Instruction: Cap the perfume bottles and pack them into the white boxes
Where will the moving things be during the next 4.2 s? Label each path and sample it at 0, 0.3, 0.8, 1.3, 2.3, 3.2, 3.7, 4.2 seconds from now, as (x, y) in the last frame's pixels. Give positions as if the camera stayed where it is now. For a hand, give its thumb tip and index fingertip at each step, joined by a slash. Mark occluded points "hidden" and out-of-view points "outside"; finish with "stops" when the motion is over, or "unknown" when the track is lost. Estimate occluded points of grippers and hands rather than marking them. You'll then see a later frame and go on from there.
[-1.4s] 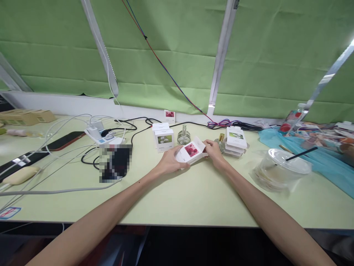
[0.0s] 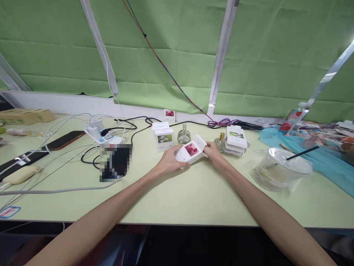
left hand: (190, 165)/(186, 147) (190, 165)/(186, 147) (190, 165)/(185, 147) (191, 165)/(186, 147) (192, 168)/(193, 147) (189, 164)/(188, 153) (187, 160)/(185, 151) (189, 155)/(183, 148)
right hand: (199, 148)/(195, 148) (199, 148)/(195, 148) (197, 148)/(195, 148) (198, 146)/(196, 143) (197, 141)/(201, 145) (202, 136)/(205, 146) (204, 134)/(207, 148) (206, 133)/(207, 148)

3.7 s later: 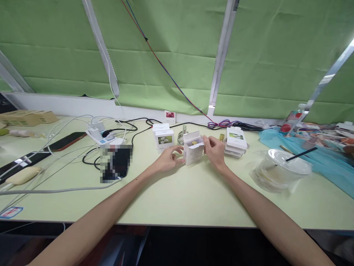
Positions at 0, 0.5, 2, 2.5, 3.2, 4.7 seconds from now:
left hand: (187, 161)/(186, 152) (189, 156)/(184, 149) (188, 153)/(186, 145) (188, 153)/(189, 144) (188, 153)/(188, 146) (188, 153)/(188, 148)
right hand: (204, 136)/(207, 149) (206, 134)/(207, 149) (201, 136)/(204, 137) stops

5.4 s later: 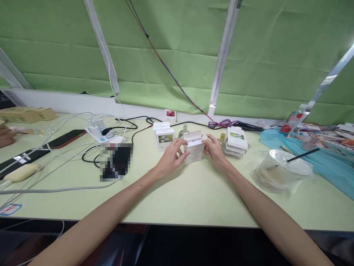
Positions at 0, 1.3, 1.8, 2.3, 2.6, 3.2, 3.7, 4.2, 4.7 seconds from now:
left hand: (189, 152)/(189, 147) (188, 151)/(182, 139) (188, 151)/(185, 138) (189, 152)/(191, 144) (189, 152)/(192, 143) (189, 152)/(192, 144) (188, 151)/(191, 144) (189, 148)/(188, 142) (188, 144)/(187, 145)

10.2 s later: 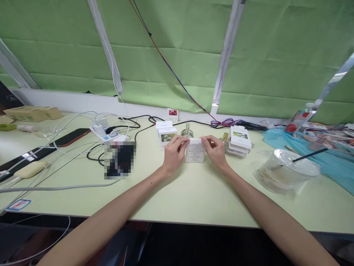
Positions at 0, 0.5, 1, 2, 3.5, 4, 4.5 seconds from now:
left hand: (188, 141)/(191, 142) (189, 142)/(191, 143) (192, 145)/(191, 142) (192, 147)/(191, 143) stops

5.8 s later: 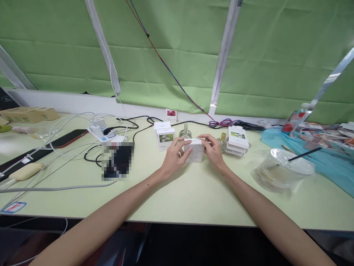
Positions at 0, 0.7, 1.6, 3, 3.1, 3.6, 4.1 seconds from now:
white perfume box with red flower picture: (194, 150) (194, 150) (192, 150) (185, 146) (184, 147) (177, 146) (172, 145)
left hand: (192, 149)/(192, 143) (191, 149)/(191, 141) (192, 150)/(193, 143) (190, 151)/(188, 137) (191, 152)/(188, 137) (186, 148)/(180, 137) (181, 145)/(168, 138)
right hand: (201, 140)/(198, 139) (202, 139)/(199, 137) (202, 137)/(199, 138) (190, 145)/(185, 146) (190, 146)/(186, 147) (189, 146)/(185, 141) (189, 146)/(185, 143)

